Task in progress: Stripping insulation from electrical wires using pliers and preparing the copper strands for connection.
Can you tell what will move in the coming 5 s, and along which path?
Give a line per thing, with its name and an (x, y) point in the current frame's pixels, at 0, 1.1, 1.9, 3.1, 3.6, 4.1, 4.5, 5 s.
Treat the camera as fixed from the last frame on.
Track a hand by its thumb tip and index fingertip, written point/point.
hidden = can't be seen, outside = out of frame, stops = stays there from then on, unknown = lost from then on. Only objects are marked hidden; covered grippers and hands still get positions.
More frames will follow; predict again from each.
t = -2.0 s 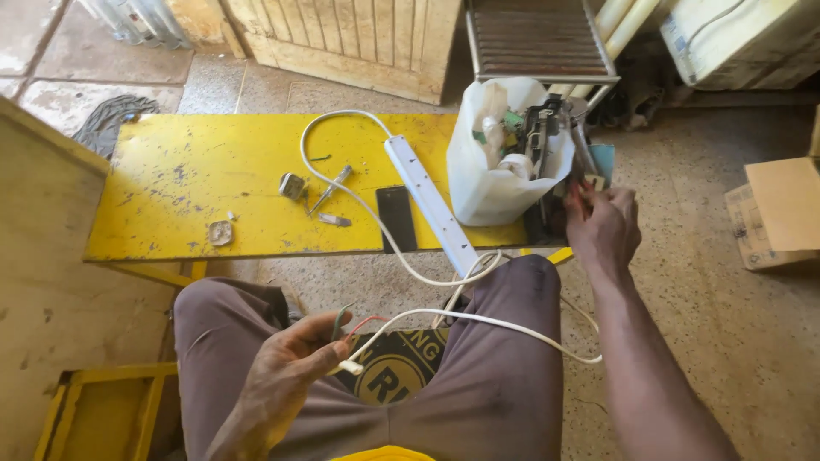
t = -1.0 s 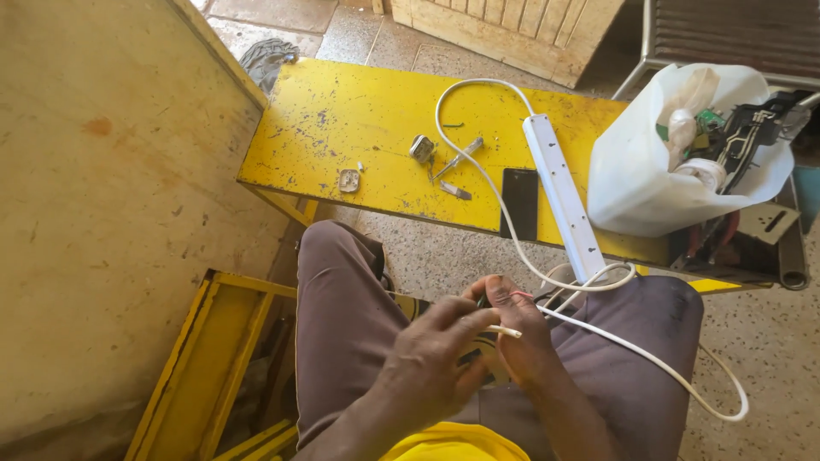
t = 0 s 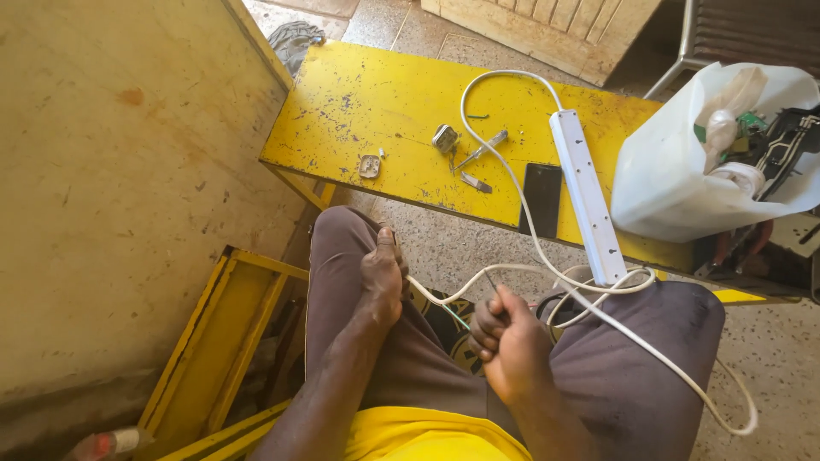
white power strip cable with exposed coloured wires: (512, 268) (704, 341) (668, 350) (641, 350) (611, 350) (583, 350) (539, 341) (611, 359)
red-handled pliers: (741, 243) (741, 243) (741, 243) (767, 239) outside (635, 349) (567, 340) (547, 337)
left hand: (383, 227)/(395, 257) (533, 346)/(553, 347) (508, 304)/(526, 307) (529, 307)/(531, 292) (538, 288)/(530, 277) (536, 288)/(533, 279) (537, 302)/(533, 297) (516, 302)/(517, 295)
right hand: (501, 286)/(500, 309) (617, 245)/(586, 263) (544, 308)/(540, 303) (784, 214)/(757, 227) outside (641, 415)/(640, 363) (570, 410)/(557, 395) (554, 404)/(529, 376)

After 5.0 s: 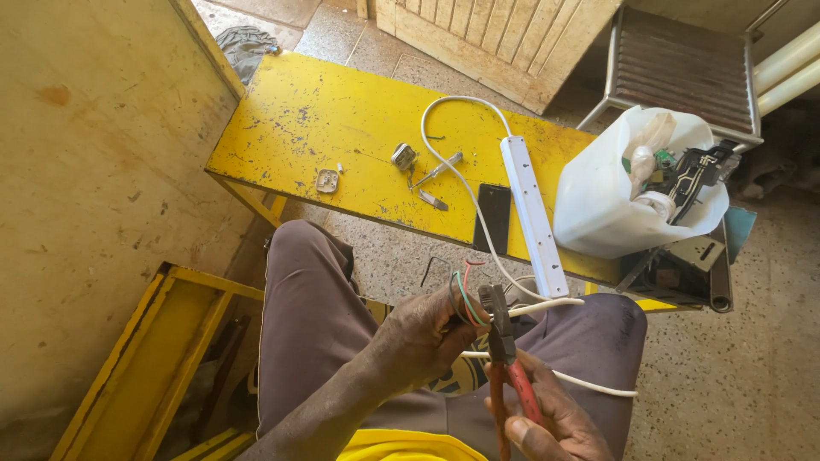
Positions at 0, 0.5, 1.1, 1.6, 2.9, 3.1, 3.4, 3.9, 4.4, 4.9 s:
white power strip cable with exposed coloured wires: (564, 376) (569, 382) (553, 378) (511, 380) (565, 381) (565, 390) (495, 399) (492, 411) (487, 400) (511, 394)
red-handled pliers: (505, 356) (500, 350) (485, 348) (609, 351) (694, 264) stops
left hand: (477, 323)/(479, 317) (469, 321)/(472, 318) (468, 324)/(465, 323) (448, 325)/(448, 324) (442, 340)/(460, 341) (457, 348)/(456, 360) (450, 333)/(455, 339) (426, 342)/(449, 342) (449, 316)/(469, 315) (455, 324)/(456, 344)
right hand: (513, 421)/(488, 395) (503, 398)/(502, 352) (469, 358)/(470, 372) (592, 363)/(570, 344) (496, 327)/(462, 328) (460, 322)/(438, 314) (498, 300)/(483, 297) (479, 300)/(472, 302) (474, 297)/(463, 295) (511, 298)/(506, 299)

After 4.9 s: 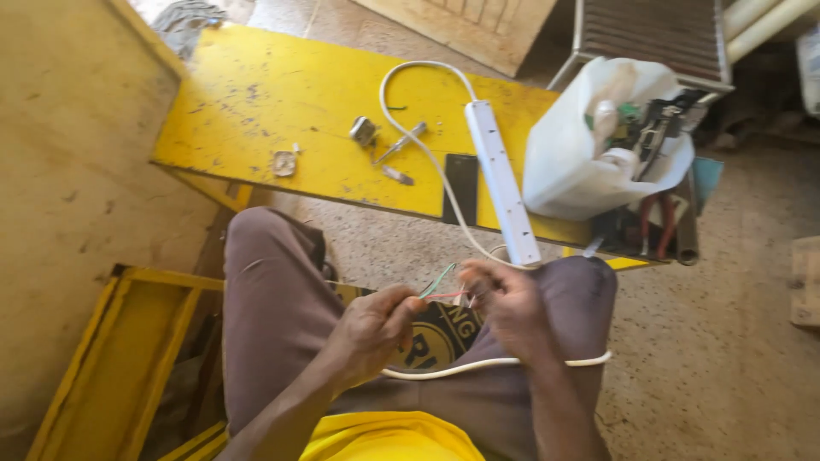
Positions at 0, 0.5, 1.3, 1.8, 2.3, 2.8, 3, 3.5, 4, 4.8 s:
white power strip cable with exposed coloured wires: (480, 365) (493, 361) (482, 350) (516, 350) (514, 357) (496, 353) (492, 350) (492, 340) (484, 355) (489, 347)
red-handled pliers: (655, 218) (669, 216) (595, 282) (446, 320) (427, 316) (416, 305) (410, 306) (421, 309) (421, 323) (408, 314)
left hand: (418, 301)/(421, 322) (416, 297)/(427, 312) (414, 286)/(421, 293) (398, 276)/(406, 282) (389, 293)/(395, 309) (380, 287)/(385, 306) (378, 287)/(382, 302) (387, 293)/(385, 311) (385, 305)/(379, 292) (383, 292)/(383, 293)
right hand: (477, 269)/(473, 270) (640, 201)/(678, 175) (610, 296)/(559, 316) (443, 352)/(423, 350) (424, 345)/(406, 343) (406, 338)/(422, 328) (387, 340)/(398, 340) (413, 326)/(423, 328) (404, 339)/(410, 356) (389, 346)/(385, 337)

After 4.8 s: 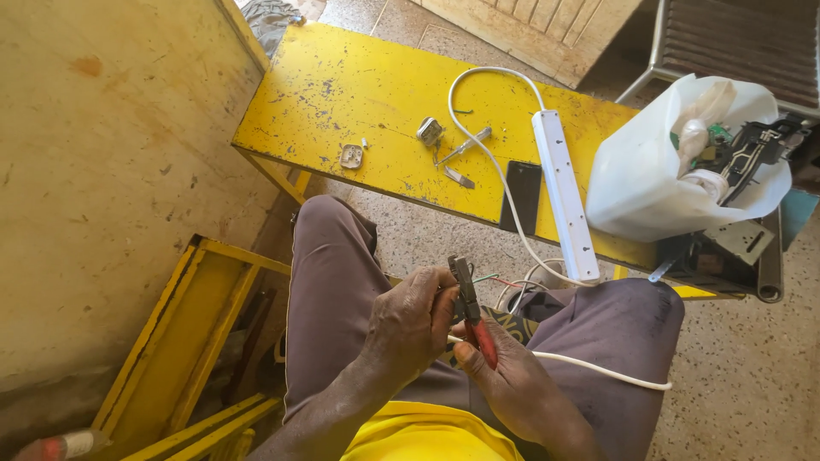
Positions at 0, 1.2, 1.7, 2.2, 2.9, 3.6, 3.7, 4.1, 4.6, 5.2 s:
white power strip cable with exposed coloured wires: (557, 357) (559, 366) (554, 362) (554, 383) (561, 378) (576, 377) (583, 383) (594, 395) (594, 402) (600, 386)
red-handled pliers: (471, 314) (465, 321) (461, 324) (475, 329) (484, 330) (473, 327) (480, 334) (511, 432) (507, 371) (495, 351)
left hand: (452, 290)/(451, 290) (441, 294)/(442, 307) (442, 300)/(443, 311) (452, 305)/(460, 314) (458, 307)/(456, 315) (444, 306)/(446, 311) (450, 315)/(453, 326) (466, 403)/(455, 427) (480, 358)/(481, 380) (465, 336)/(470, 359)
right hand: (454, 342)/(445, 334) (454, 351)/(451, 327) (448, 354)/(461, 295) (459, 345)/(480, 328) (469, 368)/(456, 341) (469, 358)/(473, 305) (476, 360)/(477, 320) (485, 419)/(503, 418) (492, 400)/(471, 372) (488, 388)/(491, 317)

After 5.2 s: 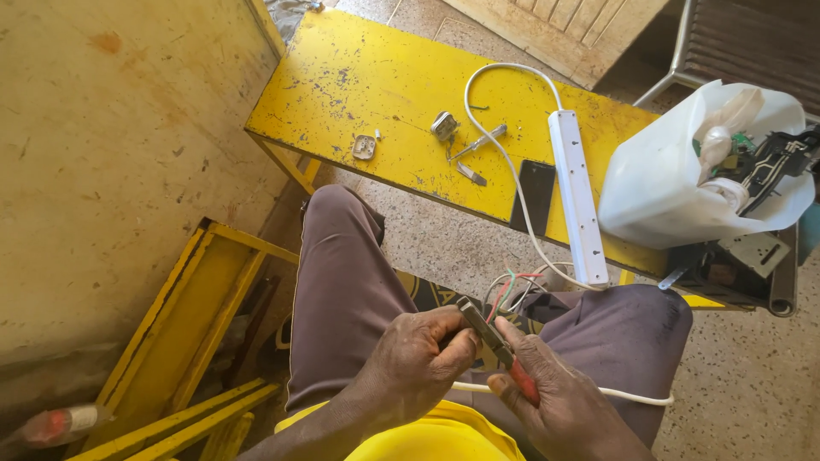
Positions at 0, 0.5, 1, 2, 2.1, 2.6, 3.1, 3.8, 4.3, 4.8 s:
white power strip cable with exposed coloured wires: (610, 392) (597, 385) (579, 377) (591, 345) (580, 355) (568, 369) (606, 380) (538, 366) (537, 380) (540, 356)
red-handled pliers: (501, 351) (493, 331) (497, 344) (504, 321) (509, 354) (502, 347) (492, 324) (416, 280) (431, 308) (436, 283)
left hand: (474, 334)/(478, 358) (474, 324)/(466, 336) (471, 317)/(472, 315) (477, 309)/(480, 316) (485, 312)/(490, 317) (487, 325)/(481, 337) (471, 314)/(475, 326) (392, 277)/(406, 282) (400, 283)/(408, 295) (422, 298)/(416, 312)
right hand: (493, 387)/(499, 316) (481, 362)/(506, 361) (492, 369)/(509, 364) (502, 370)/(508, 356) (506, 391)/(505, 379) (484, 381)/(468, 369) (484, 348)/(484, 357) (412, 287)/(428, 298) (427, 305)/(444, 310) (456, 318)/(463, 321)

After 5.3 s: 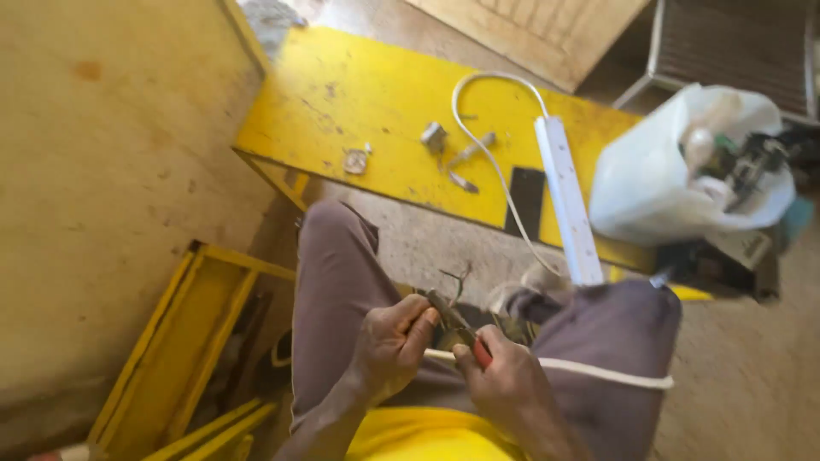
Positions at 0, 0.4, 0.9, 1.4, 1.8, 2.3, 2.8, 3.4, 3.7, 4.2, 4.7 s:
white power strip cable with exposed coloured wires: (553, 364) (561, 356) (518, 430) (491, 406) (595, 417) (604, 419) (590, 406) (613, 397) (591, 391) (583, 389) (575, 380)
red-handled pliers: (464, 332) (485, 342) (482, 341) (478, 338) (475, 338) (495, 360) (481, 343) (502, 344) (491, 345) (485, 331) (486, 351)
left hand: (443, 311)/(436, 328) (465, 325)/(470, 333) (458, 333)/(463, 348) (452, 329)/(459, 345) (455, 325)/(456, 340) (465, 337)/(460, 346) (465, 321)/(457, 344) (473, 327)/(464, 349) (469, 331)/(464, 348) (467, 333)/(458, 346) (472, 343)/(458, 360)
right hand: (463, 343)/(484, 358) (478, 357)/(497, 367) (467, 361)/(465, 375) (465, 371)/(467, 335) (468, 362)/(487, 360) (484, 359)/(501, 361) (480, 361)/(493, 365) (490, 376)/(471, 328) (477, 367)/(489, 319) (474, 354)/(488, 353) (480, 381)/(498, 379)

